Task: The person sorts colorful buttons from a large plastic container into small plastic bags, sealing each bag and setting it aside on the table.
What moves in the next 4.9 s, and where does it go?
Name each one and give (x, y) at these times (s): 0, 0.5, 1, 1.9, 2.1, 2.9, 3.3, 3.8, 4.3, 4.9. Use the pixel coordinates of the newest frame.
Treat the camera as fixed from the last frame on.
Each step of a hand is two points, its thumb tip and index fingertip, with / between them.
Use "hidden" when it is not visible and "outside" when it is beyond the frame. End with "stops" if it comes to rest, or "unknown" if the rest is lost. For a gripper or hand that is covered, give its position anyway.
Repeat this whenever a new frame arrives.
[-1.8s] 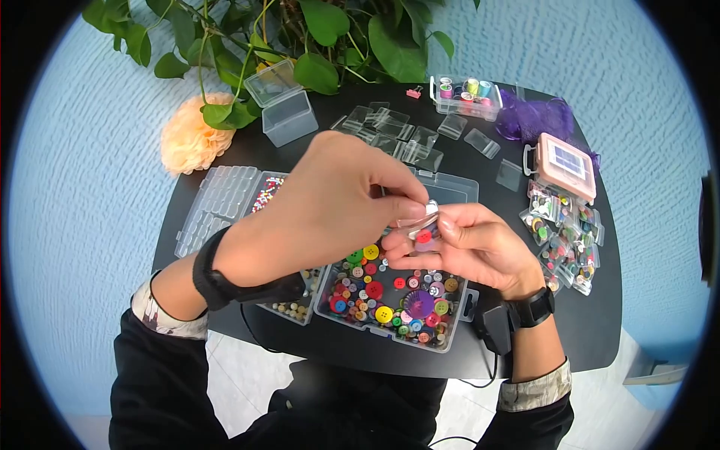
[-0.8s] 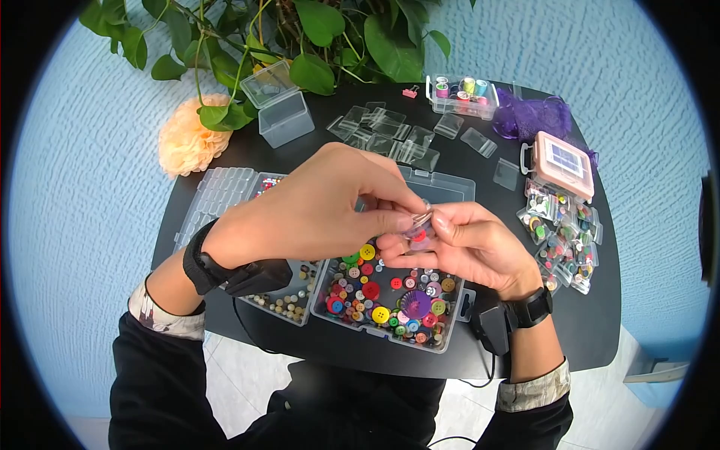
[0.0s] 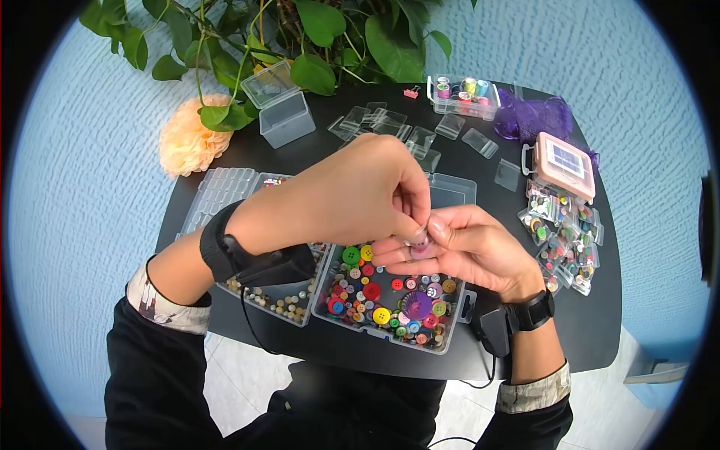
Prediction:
small clear zip bag with red and magenta buttons: (422, 243) (422, 224) (419, 209) (424, 213) (428, 200) (423, 206) (415, 210) (417, 207) (418, 214) (414, 215)
left hand: (407, 235)/(406, 223) (399, 227)/(408, 214) (402, 210)/(404, 198) (404, 223)/(414, 209) (403, 209)/(404, 195) (404, 215)/(401, 206) (409, 208)/(411, 192) (409, 209)/(417, 176) (409, 209)/(415, 171) (398, 209)/(392, 191)
right hand: (433, 214)/(400, 236) (436, 208)/(394, 217) (431, 206)/(423, 195) (430, 207)/(423, 197) (432, 202)/(425, 188) (426, 213)/(426, 196) (428, 213)/(427, 195) (427, 217)/(427, 201) stops

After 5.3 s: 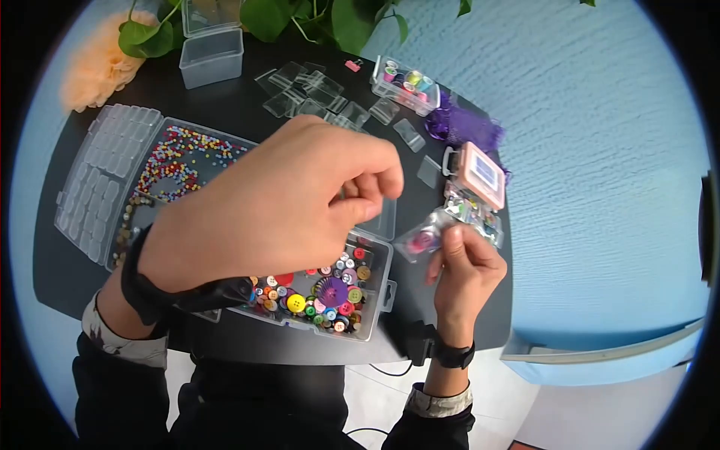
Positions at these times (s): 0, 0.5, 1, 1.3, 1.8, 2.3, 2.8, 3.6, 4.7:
small clear zip bag with red and magenta buttons: (423, 238) (468, 240) hidden hidden hidden hidden hidden hidden hidden
small clear zip bag: (353, 115) (353, 115) (353, 115) (353, 115) (351, 128) (394, 116) (372, 184) (389, 170) (405, 164)
left hand: (362, 207)/(373, 196) (252, 184)/(270, 166) (241, 182)/(254, 169) (258, 202)/(261, 181) (264, 204)/(265, 196) (288, 118)/(285, 113) (343, 172)/(363, 157) (356, 156)/(384, 142) (378, 155)/(380, 153)
right hand: (446, 228)/(437, 227) (476, 242)/(470, 242) (403, 162)/(401, 158) (370, 125)/(377, 121) (352, 126)/(356, 120) (423, 119)/(419, 119) (409, 181)/(405, 176) (406, 185)/(413, 159) (398, 180)/(404, 165)

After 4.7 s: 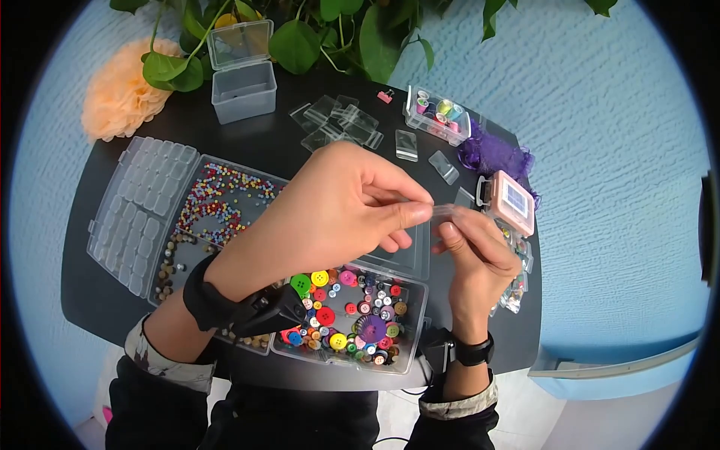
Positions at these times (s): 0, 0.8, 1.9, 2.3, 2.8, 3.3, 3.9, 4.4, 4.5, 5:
small clear zip bag: (447, 216) (435, 218) (427, 241) (432, 223) (429, 239) (398, 229) (398, 257) (410, 260) (410, 259) (406, 254)
left hand: (424, 212)/(424, 206) (410, 207)/(423, 175) (409, 239)/(434, 207) (403, 233)/(422, 209) (413, 241)/(411, 224) (396, 229)/(392, 216) (395, 242)/(394, 231) (400, 251)/(396, 234) (402, 251)/(399, 231) (405, 254)/(404, 235)
right hand: (439, 227)/(444, 212) (425, 235)/(433, 221) (413, 246)/(414, 235) (416, 252)/(419, 242) (404, 257)/(426, 217) (405, 247)/(409, 211) (385, 272)/(405, 221) (382, 279)/(405, 224) (382, 278)/(403, 227) (391, 266)/(410, 229)

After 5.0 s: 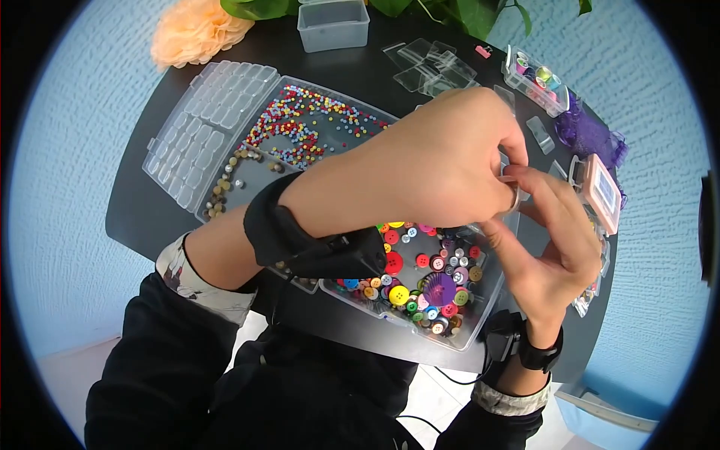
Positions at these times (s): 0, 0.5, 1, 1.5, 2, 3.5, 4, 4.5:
small clear zip bag: (512, 193) (518, 192) (536, 187) (548, 190) (511, 205) (498, 210) (493, 224) (480, 242)
bunch of blue, orange, pink and green buttons: hidden hidden hidden hidden hidden hidden (435, 264) (462, 200)
left hand: (504, 201)/(503, 183) (509, 190)/(513, 178) (505, 189)/(505, 168) (383, 289)/(394, 284) (377, 293)/(451, 281) (375, 302)/(403, 304) (431, 295)/(445, 269) (464, 239)/(461, 213)
right hand: (485, 215)/(515, 170) (489, 216)/(522, 162) (516, 202)/(549, 156) (533, 207)/(549, 165) (495, 225)/(512, 184) (482, 230)/(497, 187) (477, 249)/(498, 202) (461, 266)/(482, 227)

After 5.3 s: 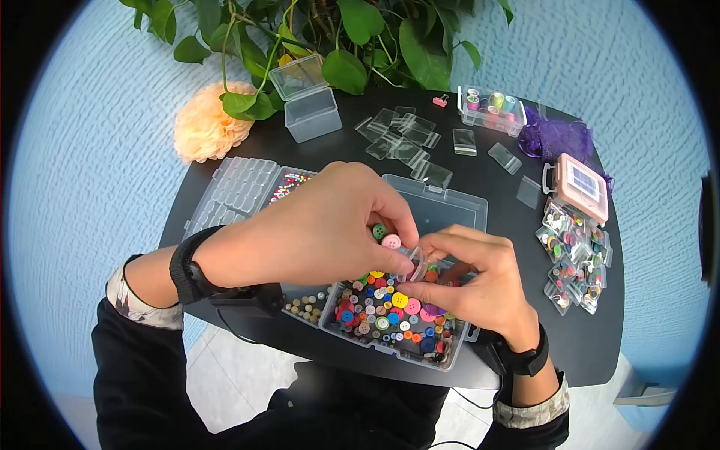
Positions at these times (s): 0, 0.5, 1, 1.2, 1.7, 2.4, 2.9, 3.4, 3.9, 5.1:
small clear zip bag: (417, 265) (417, 266) (420, 264) (419, 264) (421, 265) (419, 267) (425, 264) (431, 247) (447, 243) (461, 210)
bunch of blue, orange, pink and green buttons: (387, 237) (413, 263) (429, 269) (430, 268) (431, 269) (430, 271) (432, 270) (442, 255) (452, 249) hidden
bunch of red and cream buttons: hidden hidden hidden hidden hidden (391, 247) (415, 257) (429, 245) (448, 242) hidden
olive green button: hidden hidden hidden hidden hidden hidden (389, 249) (368, 303) stops
left hand: (397, 264)/(400, 248) (395, 263)/(403, 248) (379, 266)/(384, 255) (353, 321)/(386, 314) (370, 324)/(389, 312) (395, 266)/(398, 254) (412, 273)/(405, 253) (388, 261)/(407, 241) (422, 246)/(439, 238) (435, 229)/(447, 211)
right hand: (405, 287)/(417, 250) (407, 286)/(417, 251) (410, 282)/(421, 247) (411, 280)/(421, 248) (413, 283)/(422, 251) (407, 289)/(414, 253) (411, 283)/(416, 249) (418, 263)/(431, 227) (429, 254)/(445, 219) (447, 235)/(456, 213)

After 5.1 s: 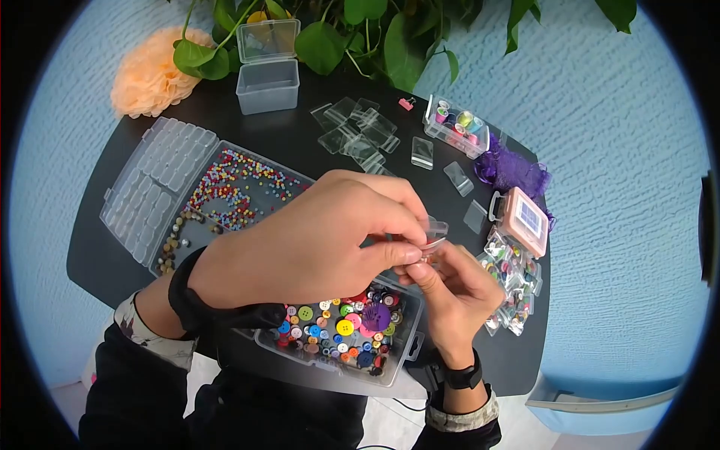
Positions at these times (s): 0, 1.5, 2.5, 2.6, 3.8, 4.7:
small clear zip bag: (431, 242) (423, 248) (404, 251) (404, 254) (406, 258) (420, 249)
bunch of red and cream buttons: hidden (417, 246) (400, 253) (400, 255) (403, 256) hidden
left hand: (406, 262)/(422, 245) (407, 257)/(416, 245) (390, 253)/(392, 248) (390, 253)/(391, 247) (389, 248)/(426, 251) (398, 259)/(402, 248)
right hand: (407, 262)/(419, 239) (430, 256)/(431, 232) (412, 258)/(413, 233) stops

